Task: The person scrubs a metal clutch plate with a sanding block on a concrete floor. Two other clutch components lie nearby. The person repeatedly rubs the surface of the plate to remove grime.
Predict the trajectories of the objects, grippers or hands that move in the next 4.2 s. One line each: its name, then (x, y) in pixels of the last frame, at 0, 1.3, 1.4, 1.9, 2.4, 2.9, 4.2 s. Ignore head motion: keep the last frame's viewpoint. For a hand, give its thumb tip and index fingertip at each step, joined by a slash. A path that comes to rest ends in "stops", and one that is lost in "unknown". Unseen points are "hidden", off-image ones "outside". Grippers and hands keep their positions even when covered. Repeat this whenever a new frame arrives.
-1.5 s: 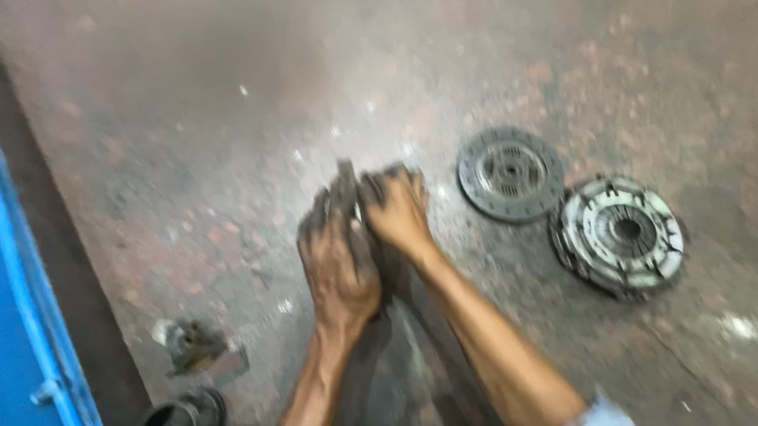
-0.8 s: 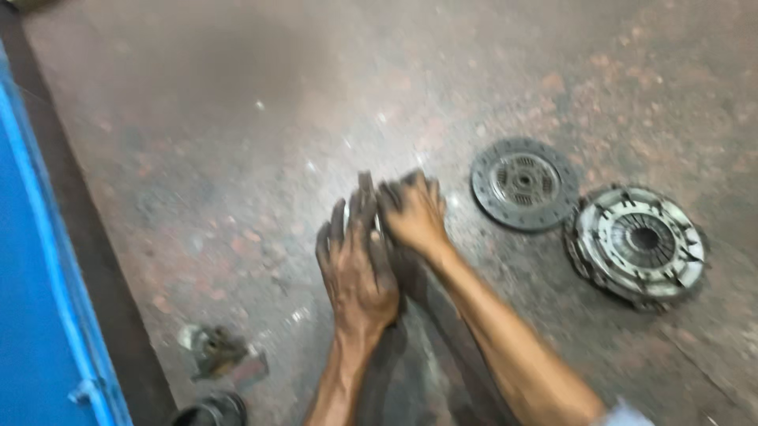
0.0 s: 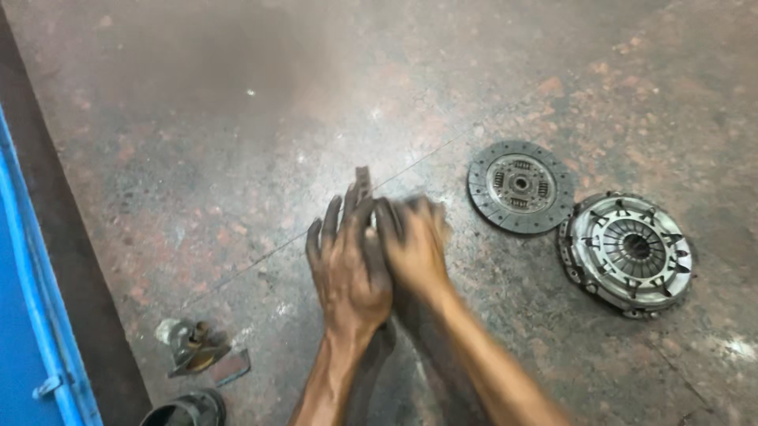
vented metal disc: (372, 246) (365, 258) (366, 261) (365, 247) (368, 241) (366, 252) (368, 249)
small dark sanding piece: (392, 215) (379, 200) (375, 200) (407, 248) (379, 182) (401, 231) (376, 189)
left hand: (368, 230)/(369, 194) (349, 231)/(342, 191) (352, 231)/(344, 190) (351, 214)/(338, 180) (356, 215)/(346, 180) (353, 218)/(343, 188) (355, 218)/(343, 191)
right hand: (376, 211)/(379, 203) (370, 215)/(378, 197) (370, 211)/(375, 196) (375, 235)/(380, 223) (374, 201)/(384, 192) (375, 233)/(382, 220) (372, 208)/(377, 198)

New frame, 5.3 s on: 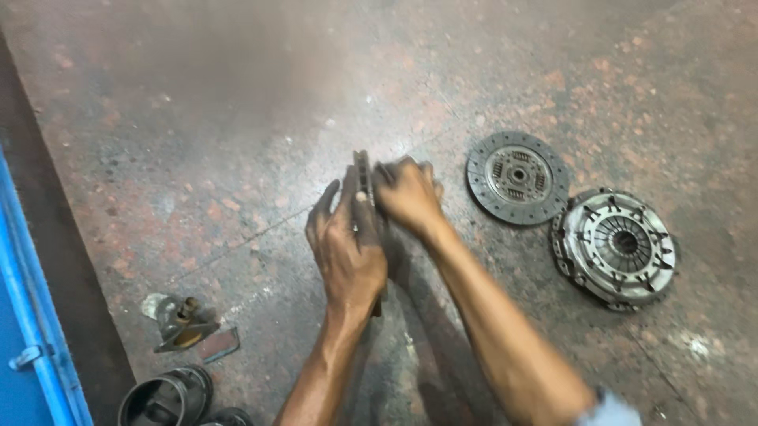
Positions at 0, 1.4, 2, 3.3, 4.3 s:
small dark sanding piece: (381, 175) (378, 170) (380, 165) (401, 236) (392, 210)
left hand: (360, 201)/(351, 173) (355, 204)/(348, 176) (378, 266)/(361, 239) (348, 189)/(341, 173) (336, 178)/(353, 186)
right hand: (375, 189)/(380, 185) (373, 182)/(380, 188) (368, 172)/(374, 171) (372, 230)/(377, 221) (370, 221)/(372, 208)

